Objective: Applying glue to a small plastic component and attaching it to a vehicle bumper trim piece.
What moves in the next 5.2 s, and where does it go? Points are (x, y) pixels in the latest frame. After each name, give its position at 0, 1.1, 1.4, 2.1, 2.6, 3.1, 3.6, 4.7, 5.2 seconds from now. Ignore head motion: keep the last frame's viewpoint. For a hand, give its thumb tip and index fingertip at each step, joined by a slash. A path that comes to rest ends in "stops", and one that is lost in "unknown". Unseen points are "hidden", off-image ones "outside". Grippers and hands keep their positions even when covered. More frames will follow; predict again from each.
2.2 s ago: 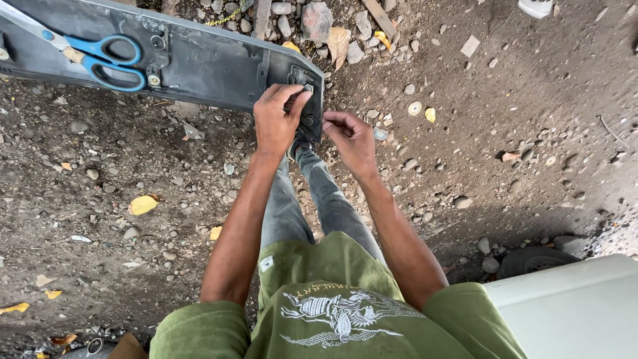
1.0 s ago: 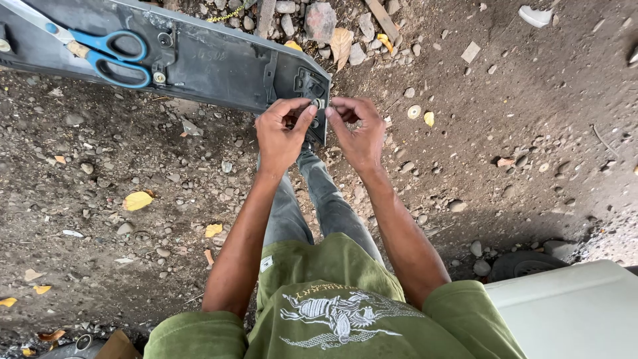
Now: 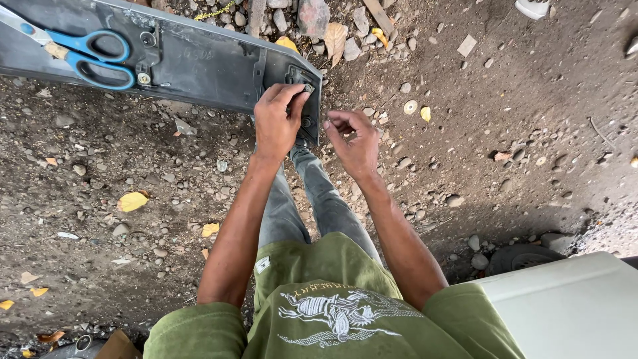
small round plastic clip: (308, 89) (311, 89) (313, 88) (315, 87) (312, 86) (306, 83) hidden (149, 142) (52, 147)
left hand: (305, 94)/(301, 85) (308, 94)/(304, 84) (310, 94)/(305, 84) (311, 94)/(307, 83) (308, 93)/(305, 83) (305, 91)/(299, 81) (324, 96)/(323, 87) (153, 150)/(145, 144) (56, 159)/(46, 153)
right hand: (327, 125)/(329, 115) (329, 125)/(331, 115) (330, 123)/(333, 115) (335, 122)/(337, 114) (338, 117)/(341, 109) (352, 76)/(355, 68) (195, 33)/(183, 9) unknown

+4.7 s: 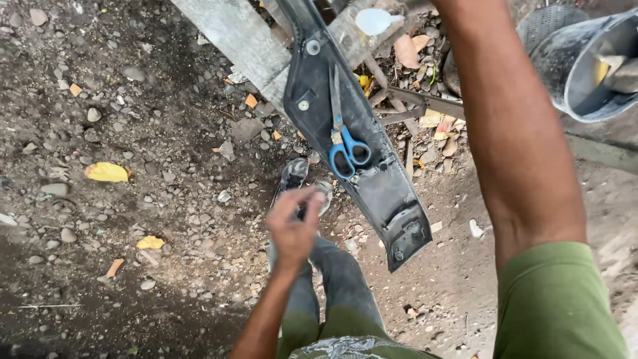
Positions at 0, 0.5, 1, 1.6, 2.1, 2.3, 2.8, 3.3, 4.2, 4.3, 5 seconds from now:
small round plastic clip: (323, 191) (268, 141) (274, 176) outside outside outside outside outside outside outside outside
left hand: (320, 199)/(318, 190) (260, 150)/(254, 138) (266, 188)/(259, 171) outside outside outside outside outside outside outside outside

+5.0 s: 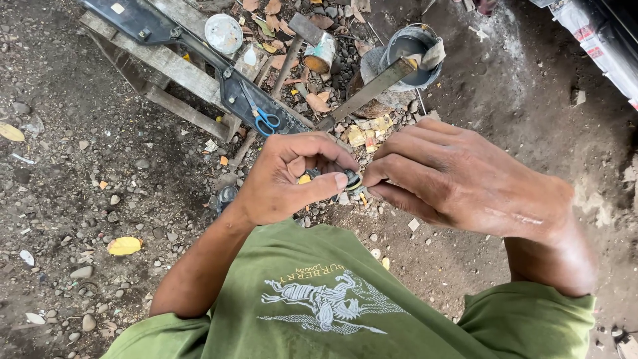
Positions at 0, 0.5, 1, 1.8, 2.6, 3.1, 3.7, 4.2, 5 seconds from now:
small round plastic clip: (353, 182) (355, 181) (356, 182) (350, 178) (344, 173) (316, 166) (196, 111) (153, 99) (156, 92)
left hand: (342, 180)/(352, 167) (343, 181)/(353, 167) (345, 181)/(355, 169) (340, 184)/(346, 167) (334, 177)/(337, 161) (301, 170)/(303, 154) (191, 123)/(186, 107) (146, 106)/(141, 95) (150, 99)/(145, 90)
right hand: (379, 202)/(373, 177) (379, 204)/(374, 178) (382, 205)/(374, 180) (391, 192)/(381, 171) (386, 198)/(377, 175) (324, 179)/(327, 152) (267, 83)/(272, 78) (251, 71)/(252, 68) (240, 62)/(247, 59)

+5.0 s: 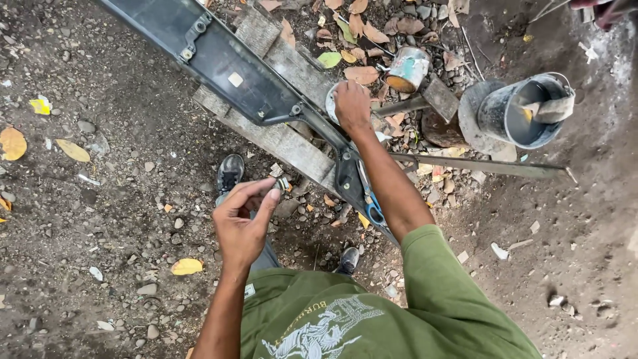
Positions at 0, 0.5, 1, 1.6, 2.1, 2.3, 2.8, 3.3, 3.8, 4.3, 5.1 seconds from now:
small round plastic clip: (282, 184) (398, 244) (483, 341) outside outside outside outside outside outside outside outside
left hand: (276, 194)/(271, 181) (381, 249)/(387, 231) (469, 338)/(485, 328) outside/(522, 355) outside outside outside outside outside outside outside
right hand: (334, 92)/(341, 89) (424, 254)/(426, 238) outside outside outside outside outside outside outside outside outside

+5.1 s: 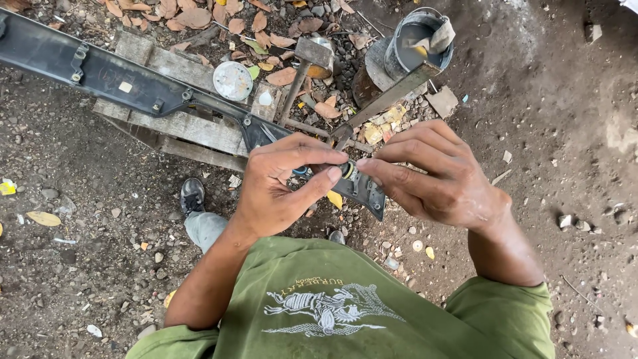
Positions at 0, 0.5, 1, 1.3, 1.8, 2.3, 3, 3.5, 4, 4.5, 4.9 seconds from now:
small round plastic clip: (348, 171) (348, 170) (347, 170) (347, 170) (347, 172) (344, 173) (332, 172) (314, 167) (214, 154) (181, 168) (196, 154)
white glue bottle with nozzle: (265, 99) (265, 99) (265, 99) (265, 99) (265, 99) (265, 99) (265, 99) (265, 99) (265, 99) (265, 99) (275, 89)
left hand: (333, 175)/(341, 156) (333, 173)/(342, 155) (334, 175)/(342, 155) (333, 174)/(340, 155) (332, 175)/(337, 156) (330, 176)/(334, 158) (317, 177)/(321, 161) (300, 174)/(301, 157) (208, 166)/(200, 152) (172, 179)/(165, 166) (188, 166)/(179, 152)
right hand: (381, 183)/(363, 165) (381, 186)/(365, 166) (377, 187)/(362, 173) (376, 186)/(365, 171) (367, 187)/(361, 172) (363, 189)/(358, 176) (358, 184)/(363, 174) (340, 176)/(349, 166) (326, 136)/(333, 125) (281, 121)/(281, 99) (273, 100)/(266, 80)

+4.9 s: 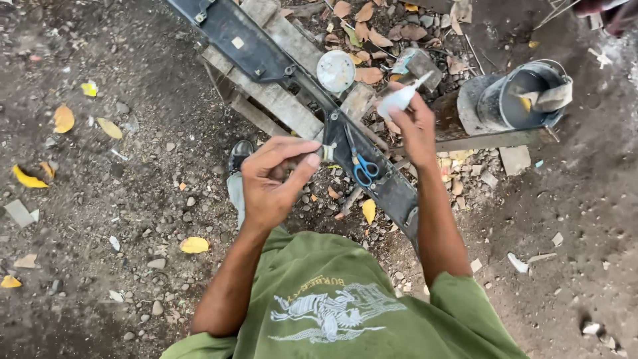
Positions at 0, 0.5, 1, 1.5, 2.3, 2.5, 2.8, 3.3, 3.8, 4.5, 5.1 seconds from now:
small round plastic clip: (326, 153) (362, 180) (378, 193) (391, 198) (393, 201) (393, 202) (394, 202) (377, 187) (309, 136) (296, 104) (264, 103)
white glue bottle with nozzle: (398, 101) (470, 126) (480, 138) (484, 147) (492, 148) (492, 148) (494, 147) (466, 130) (378, 106) (363, 105) hidden
left hand: (312, 161)/(312, 145) (346, 185)/(349, 168) (360, 198)/(364, 181) (372, 201)/(379, 183) (375, 204)/(383, 186) (376, 205)/(384, 187) (377, 204)/(386, 187) (360, 191)/(368, 176) (298, 147)/(298, 132) (288, 115)/(287, 102) (256, 110)/(252, 101)
right hand: (389, 110)/(391, 87) (486, 125)/(469, 99) (510, 132)/(470, 120) (500, 148)/(470, 134) (504, 147)/(475, 137) (506, 147)/(477, 135) (507, 148)/(479, 136) (482, 132)/(466, 120) (371, 111)/(380, 103) (362, 118)/(375, 99) (334, 78)/(336, 68)

